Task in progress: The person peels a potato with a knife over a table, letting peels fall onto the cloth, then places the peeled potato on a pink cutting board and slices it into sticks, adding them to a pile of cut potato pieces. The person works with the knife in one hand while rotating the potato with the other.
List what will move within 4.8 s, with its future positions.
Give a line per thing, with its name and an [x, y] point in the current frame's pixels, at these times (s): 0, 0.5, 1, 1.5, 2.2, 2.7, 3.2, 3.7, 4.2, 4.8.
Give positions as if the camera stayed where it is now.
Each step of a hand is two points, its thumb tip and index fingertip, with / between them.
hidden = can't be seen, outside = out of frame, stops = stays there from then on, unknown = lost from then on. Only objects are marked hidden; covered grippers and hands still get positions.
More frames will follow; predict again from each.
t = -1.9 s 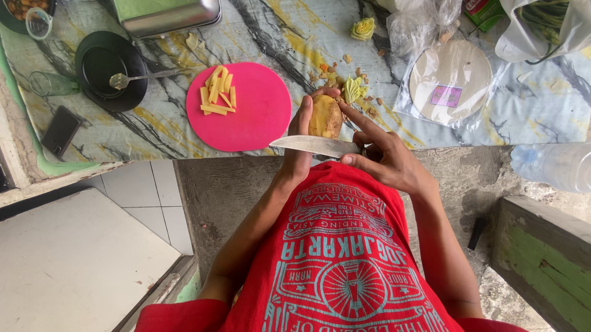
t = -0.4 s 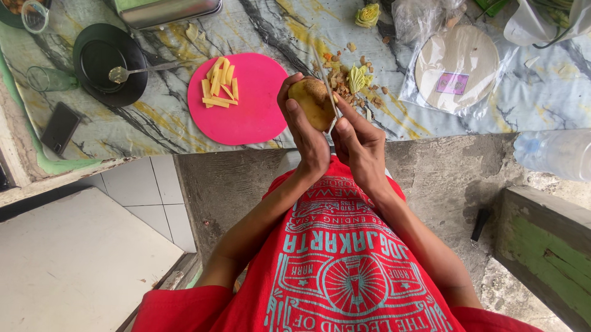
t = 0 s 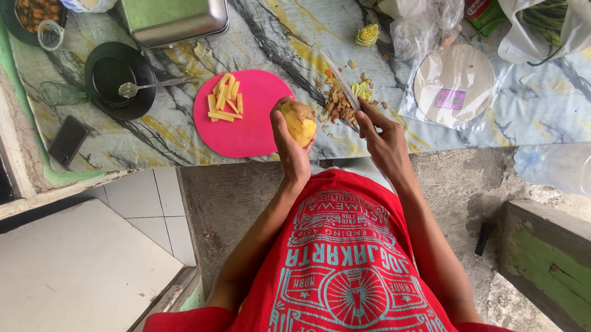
partly peeled potato: [297, 124] [314, 118] [319, 121] [316, 115] [289, 119] [300, 126] [322, 118] stops
steel kitchen knife: [348, 93] [325, 141] [317, 148] [311, 131] [355, 83] [356, 93] [320, 141] [318, 134] [324, 141] [321, 136]
left hand: [275, 116]/[284, 103] [292, 117]/[311, 98] [296, 111]/[322, 97] [305, 124]/[313, 99] [268, 116]/[277, 95] [277, 116]/[294, 101] [297, 120]/[321, 98] [305, 126]/[317, 102] [301, 121]/[322, 101] [311, 124]/[323, 109]
right hand: [358, 113]/[361, 98] [338, 159]/[345, 108] [333, 164]/[337, 107] [325, 152]/[336, 107] [365, 109]/[376, 83] [365, 116]/[367, 99] [339, 162]/[350, 106] [337, 159]/[343, 111] [343, 162]/[344, 112] [337, 155]/[342, 111]

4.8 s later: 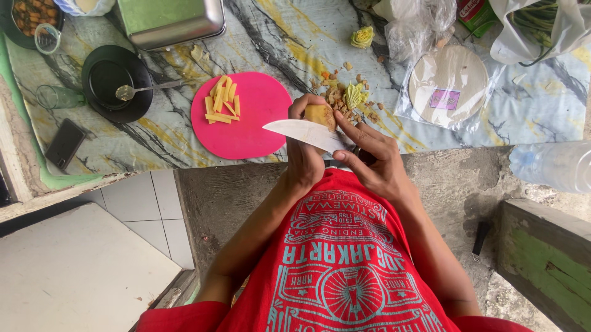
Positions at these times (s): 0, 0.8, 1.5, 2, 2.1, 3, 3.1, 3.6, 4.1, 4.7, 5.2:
partly peeled potato: [319, 118] [318, 128] [310, 124] [330, 125] [335, 126] [325, 126] [322, 127] [323, 117] [317, 125] [322, 126] [326, 124]
steel kitchen knife: [318, 136] [356, 81] [342, 105] [330, 130] [331, 129] [320, 136] [319, 141] [316, 122] [357, 90] [364, 93] [327, 141]
left hand: [308, 125]/[320, 109] [302, 125]/[307, 98] [295, 111]/[315, 102] [312, 122]/[331, 104] [325, 128]/[333, 104] [320, 142]/[322, 112] [320, 144]/[326, 113] [325, 145]/[318, 111] [298, 119]/[318, 99] [302, 121]/[319, 112] [327, 150]/[322, 110]
right hand: [334, 155]/[338, 112] [365, 121]/[359, 99] [355, 126]/[362, 106] [344, 149]/[349, 109] [345, 148]/[347, 108] [337, 156]/[339, 115] [339, 160]/[338, 122] [332, 148]/[338, 120] [371, 117]/[384, 91] [376, 119]/[382, 102] [342, 160]/[347, 109]

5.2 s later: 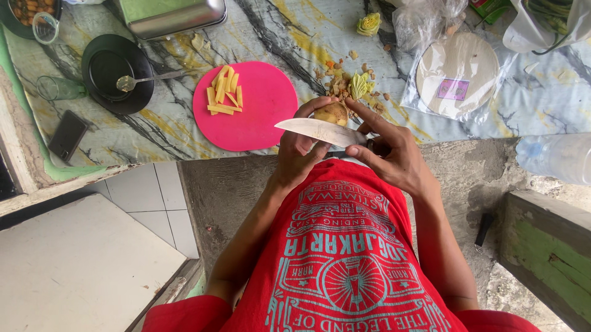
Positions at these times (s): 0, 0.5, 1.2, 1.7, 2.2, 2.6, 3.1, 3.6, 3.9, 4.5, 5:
partly peeled potato: [331, 116] [330, 120] [325, 108] [318, 116] [328, 121] [325, 112] [322, 112] [323, 118] [324, 120] [284, 97] [262, 91]
steel kitchen knife: [331, 134] [330, 141] [319, 123] [352, 89] [370, 87] [358, 94] [330, 141] [326, 148] [329, 148] [337, 125] [347, 122]
left hand: [332, 142]/[326, 101] [328, 152]/[327, 105] [333, 144]/[326, 111] [314, 125]/[314, 98] [320, 128]/[324, 106] [320, 121]/[306, 89] [315, 123]/[307, 91] [312, 121]/[312, 94] [312, 123]/[313, 97] [282, 94]/[263, 73] [260, 79]/[259, 71]
right hand: [346, 153]/[352, 100] [346, 159]/[345, 109] [335, 145]/[344, 112] [364, 115]/[380, 91] [381, 114]/[388, 99] [371, 119]/[375, 97] [345, 158]/[352, 105] [343, 164]/[345, 110] [344, 164]/[347, 112] [349, 143]/[356, 105] [357, 140]/[364, 108]

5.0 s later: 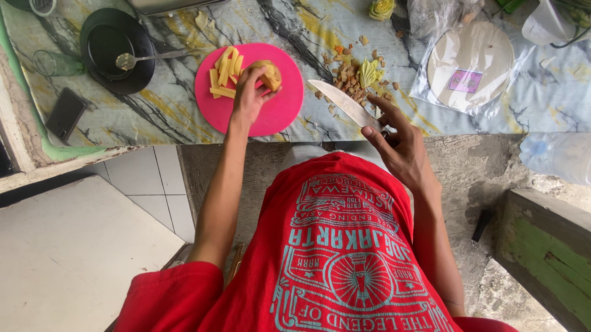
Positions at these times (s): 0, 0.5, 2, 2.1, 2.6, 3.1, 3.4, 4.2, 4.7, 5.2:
partly peeled potato: [267, 76] [330, 96] [328, 90] [326, 87] [323, 89] [317, 92] [318, 93] [331, 102] [331, 98] [318, 98]
steel kitchen knife: [354, 111] [333, 130] [321, 117] [320, 111] [318, 107] [358, 60] [371, 68] [331, 133] [328, 126] [317, 118]
left hand: [265, 63]/[264, 55] [317, 97]/[323, 67] [317, 98]/[310, 63] [316, 105]/[303, 63] [316, 106]/[302, 67] [301, 97]/[306, 73] [293, 96]/[323, 83] [305, 105]/[326, 104] [308, 104]/[325, 81] [302, 112]/[303, 74]
right hand: [363, 129]/[372, 97] [351, 150]/[360, 92] [341, 140]/[355, 85] [340, 135]/[356, 82] [337, 134]/[351, 84] [368, 96]/[376, 67] [384, 102]/[395, 89] [350, 153]/[356, 95] [347, 147]/[355, 93] [333, 144]/[343, 94]

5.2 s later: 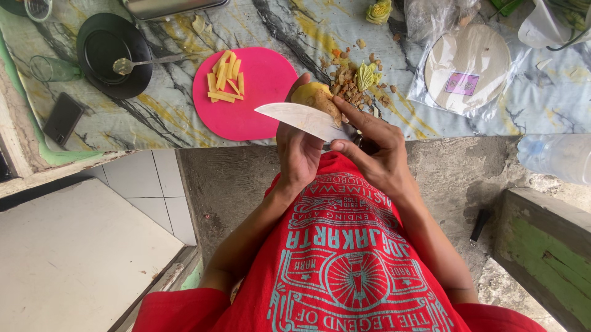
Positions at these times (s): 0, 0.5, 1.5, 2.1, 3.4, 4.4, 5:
steel kitchen knife: [315, 123] [305, 126] [372, 76] [320, 130] [321, 109] [364, 75] [321, 128]
left hand: [300, 116]/[301, 79] [293, 118]/[296, 78] [304, 111]/[302, 79] [307, 111]/[307, 85] [316, 113]/[301, 79] [294, 92]/[324, 83] [298, 98]/[317, 82]
right hand: [331, 148]/[340, 98] [326, 153]/[331, 109] [379, 103]/[392, 78] [337, 149]/[345, 96] [339, 136]/[348, 94] [374, 101]/[380, 83] [339, 147]/[350, 86]

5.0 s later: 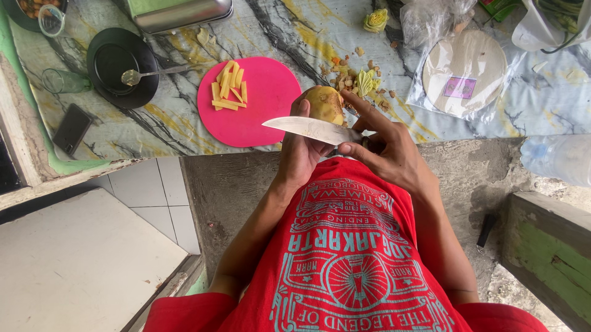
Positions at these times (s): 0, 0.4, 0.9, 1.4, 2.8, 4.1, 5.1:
partly peeled potato: [323, 107] [323, 111] [324, 104] [321, 102] [330, 122] [326, 123] [331, 126]
steel kitchen knife: [322, 132] [326, 121] [325, 131] [317, 123] [323, 150] [312, 144] [318, 133]
left hand: [299, 104]/[317, 89] [303, 109]/[315, 84] [301, 103]/[312, 83] [298, 108]/[309, 85] [307, 109]/[341, 101] [305, 112]/[329, 99] [314, 105]/[342, 106]
right hand: [340, 151]/[350, 92] [344, 144]/[342, 100] [343, 152]/[345, 97] [339, 146]/[341, 99] [340, 164]/[347, 96] [330, 162]/[336, 103] [341, 157]/[337, 125]

